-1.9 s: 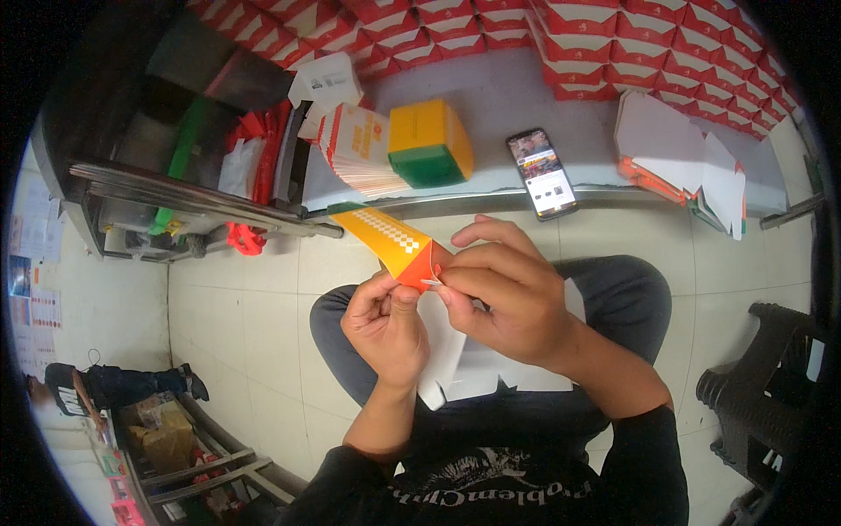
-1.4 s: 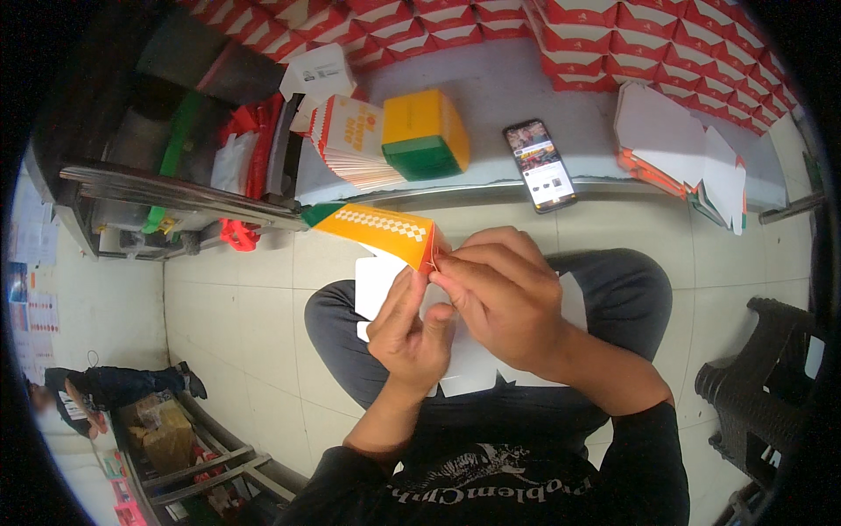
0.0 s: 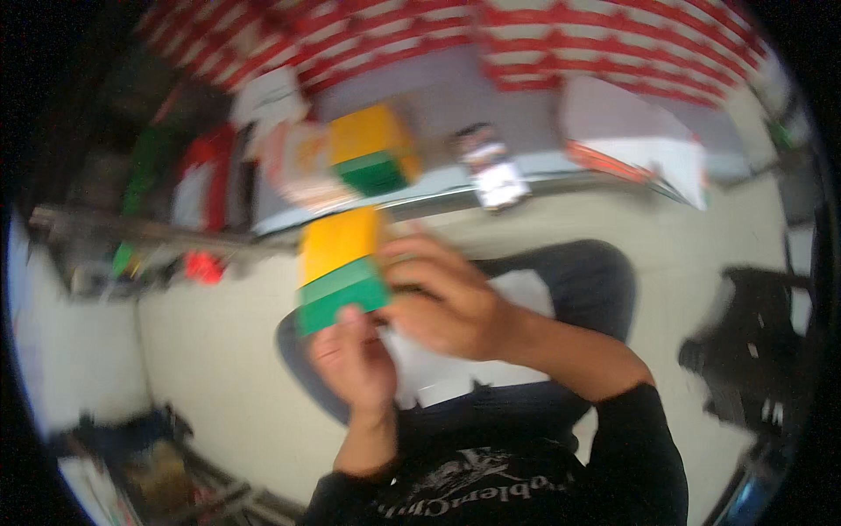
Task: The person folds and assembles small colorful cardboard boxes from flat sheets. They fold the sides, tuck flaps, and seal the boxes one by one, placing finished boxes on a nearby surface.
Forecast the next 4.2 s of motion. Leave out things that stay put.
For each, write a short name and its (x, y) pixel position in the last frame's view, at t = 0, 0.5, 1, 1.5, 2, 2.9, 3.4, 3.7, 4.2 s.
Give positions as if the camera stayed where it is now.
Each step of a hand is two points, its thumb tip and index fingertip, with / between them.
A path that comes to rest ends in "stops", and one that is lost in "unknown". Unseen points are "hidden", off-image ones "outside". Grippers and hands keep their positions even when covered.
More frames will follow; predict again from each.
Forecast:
yellow, green and orange cardboard box: (342, 270) (323, 279) (315, 286) (302, 285) (326, 275) (331, 349) (309, 339) (326, 326) (343, 290)
left hand: (349, 317)/(350, 300) (319, 308)/(328, 288) (370, 312)/(348, 292) (386, 311)/(369, 294) (364, 313)/(338, 285) (366, 318)/(358, 307) (371, 317)/(369, 312) (383, 315)/(370, 305) (337, 329)/(319, 300)
right hand: (399, 316)/(391, 307) (372, 317)/(377, 304) (389, 295)/(387, 285) (395, 300)/(396, 288) (403, 314)/(405, 303) (386, 307)/(381, 295) (389, 319)/(380, 306) (393, 313)/(389, 299) (391, 324)/(379, 238)

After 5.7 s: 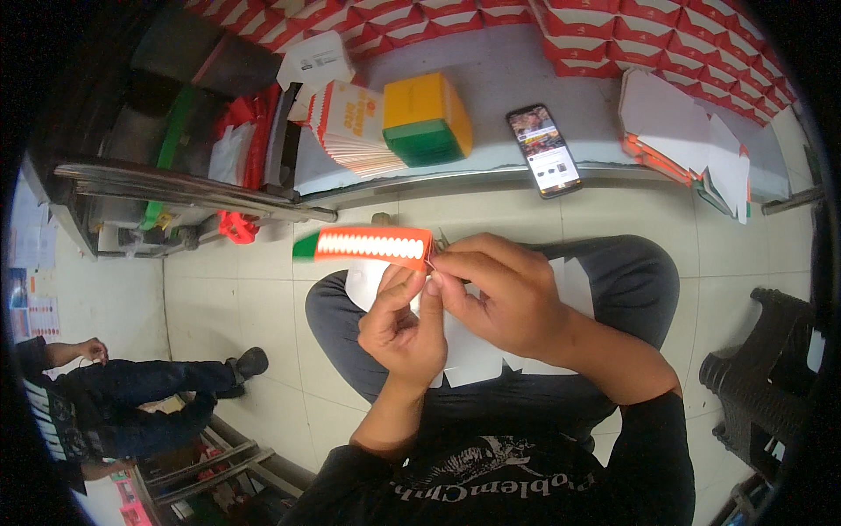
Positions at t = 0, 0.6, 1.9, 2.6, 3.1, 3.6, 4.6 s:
yellow, green and orange cardboard box: (374, 256) (395, 238) (355, 237) (359, 254) (350, 260) (354, 271) (351, 260)
left hand: (434, 283)/(420, 267) (431, 305)/(423, 297) (394, 294)/(389, 265) (410, 289)/(395, 262) (420, 268)/(416, 255) (415, 273)/(412, 255) (402, 278)/(395, 258)
right hand: (444, 283)/(440, 262) (446, 287)/(449, 241) (449, 291)/(443, 272) (445, 291)/(428, 273) (443, 260)/(438, 248) (437, 272)/(431, 259) (444, 281)/(432, 258)

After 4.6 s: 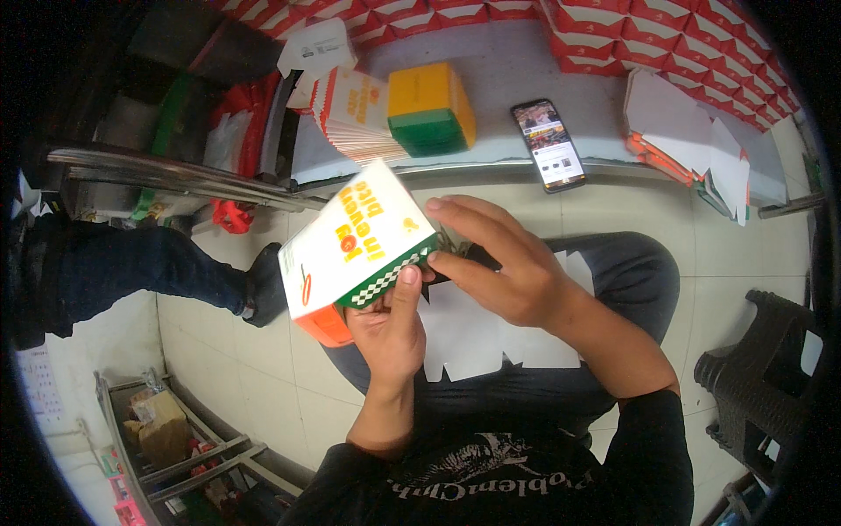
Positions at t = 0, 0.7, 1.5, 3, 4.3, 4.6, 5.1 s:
yellow, green and orange cardboard box: (355, 250) (393, 241) (427, 307) (453, 272) (378, 107) (382, 103) (395, 104)
yellow, green and orange cardboard box: (502, 329) (502, 329) (502, 329) (502, 329) (513, 311) (502, 320) (309, 280)
left hand: (407, 269)/(400, 249) (374, 269)/(366, 229) (304, 280)/(339, 278) (408, 265)/(400, 266) (563, 342)/(577, 329) (548, 346)/(573, 327) (401, 309)/(384, 276)
right hand: (451, 273)/(440, 249) (457, 276)/(443, 240) (456, 306)/(444, 240) (456, 213)/(448, 235) (402, 131)/(400, 82) (413, 121)/(412, 87) (454, 377)/(442, 335)

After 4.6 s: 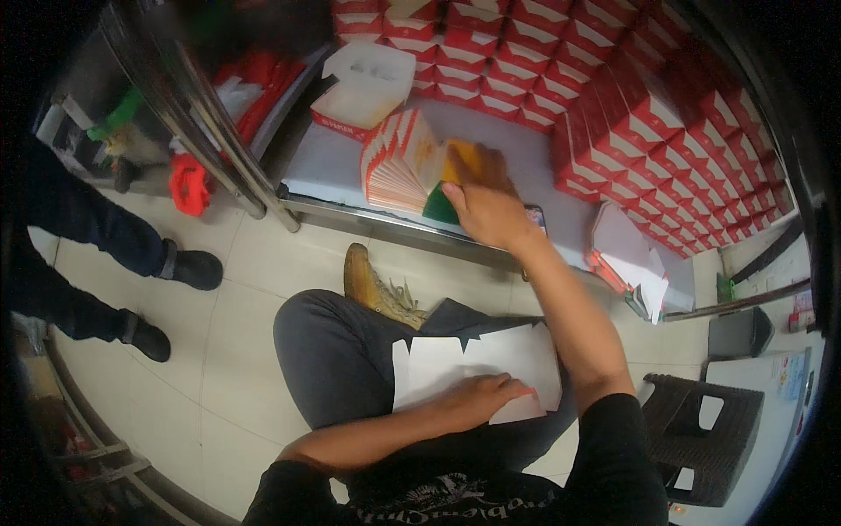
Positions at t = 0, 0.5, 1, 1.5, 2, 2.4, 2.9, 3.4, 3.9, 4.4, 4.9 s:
yellow, green and orange cardboard box: (473, 375) (482, 311) (486, 318) (535, 282) (544, 304) (545, 300) (554, 296) (553, 302) (544, 288) (561, 300) (551, 293)
left hand: (504, 400)/(527, 386) (451, 351)/(436, 320) (445, 336)/(441, 306) (497, 352)/(484, 307) (482, 316)/(484, 305) (479, 304)/(484, 296) (490, 307)/(487, 298) (495, 314)/(486, 286) (490, 296)/(456, 261) (497, 303)/(479, 301) (484, 309)/(473, 301)
right hand: (450, 187)/(456, 157) (483, 413)/(496, 375) (496, 349)/(495, 339) (505, 334)/(511, 318) (518, 316)/(528, 303) (516, 310)/(521, 300) (520, 312)/(530, 299) (514, 328)/(524, 314) (496, 335)/(525, 319) (518, 325)/(538, 294) (514, 321)/(535, 301)

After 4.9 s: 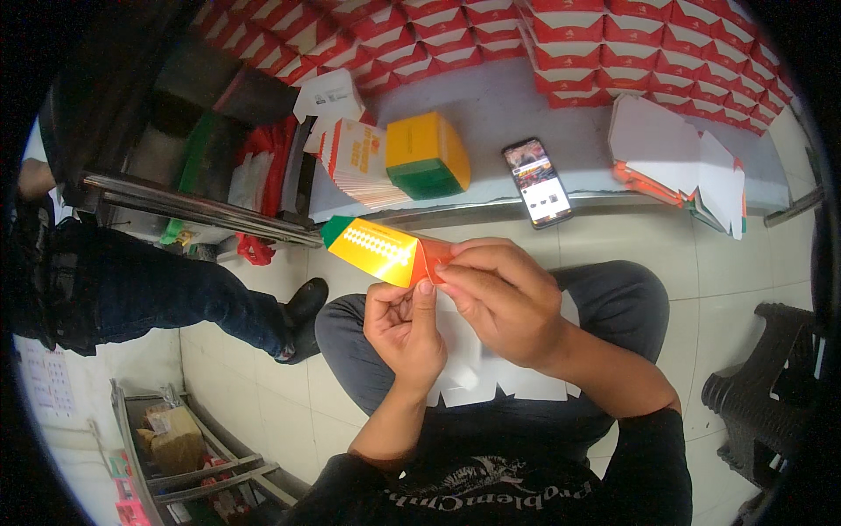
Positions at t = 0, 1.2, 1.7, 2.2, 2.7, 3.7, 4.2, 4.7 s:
yellow, green and orange cardboard box: (407, 266) (410, 262) (420, 269) (407, 257) (397, 264) (407, 293) (427, 260) (410, 260)
left hand: (423, 286)/(404, 282) (440, 305)/(424, 270) (427, 298)/(418, 277) (440, 294)/(429, 277) (459, 311)/(434, 289) (355, 277)/(408, 256) (382, 262)/(403, 244) (381, 268)/(389, 242)
right hand: (453, 293)/(449, 269) (460, 292)/(459, 272) (460, 289)/(459, 272) (459, 292)/(456, 272) (456, 295)/(454, 280) (446, 321)/(424, 309) (455, 318)/(448, 317) (459, 304)/(458, 300)

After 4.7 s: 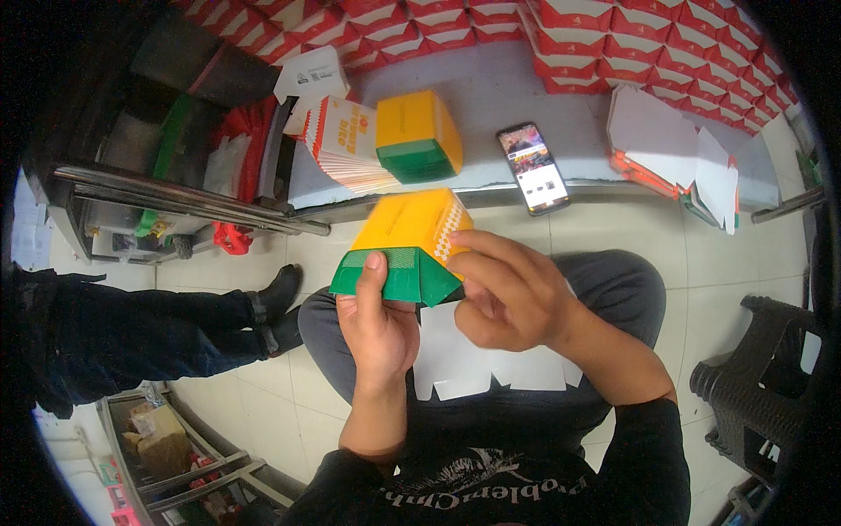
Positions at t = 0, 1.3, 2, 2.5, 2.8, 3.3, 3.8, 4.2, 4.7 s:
yellow, green and orange cardboard box: (407, 250) (374, 257) (371, 269) (387, 260) (360, 294) (358, 293) (367, 298) (385, 272) (405, 261)
left hand: (376, 258)/(383, 229) (429, 276)/(413, 257) (426, 296)/(411, 257) (343, 270)/(373, 237) (395, 275)/(394, 259) (415, 288)/(414, 275) (426, 293)/(421, 275) (447, 290)/(429, 265) (307, 286)/(329, 254)
right hand: (461, 297)/(461, 293) (449, 266)/(448, 253) (447, 287)/(447, 277) (458, 293)/(453, 275) (445, 290)/(438, 269) (446, 280)/(446, 267) (451, 273)/(448, 261) (451, 282)/(452, 265) (446, 285)/(447, 209)

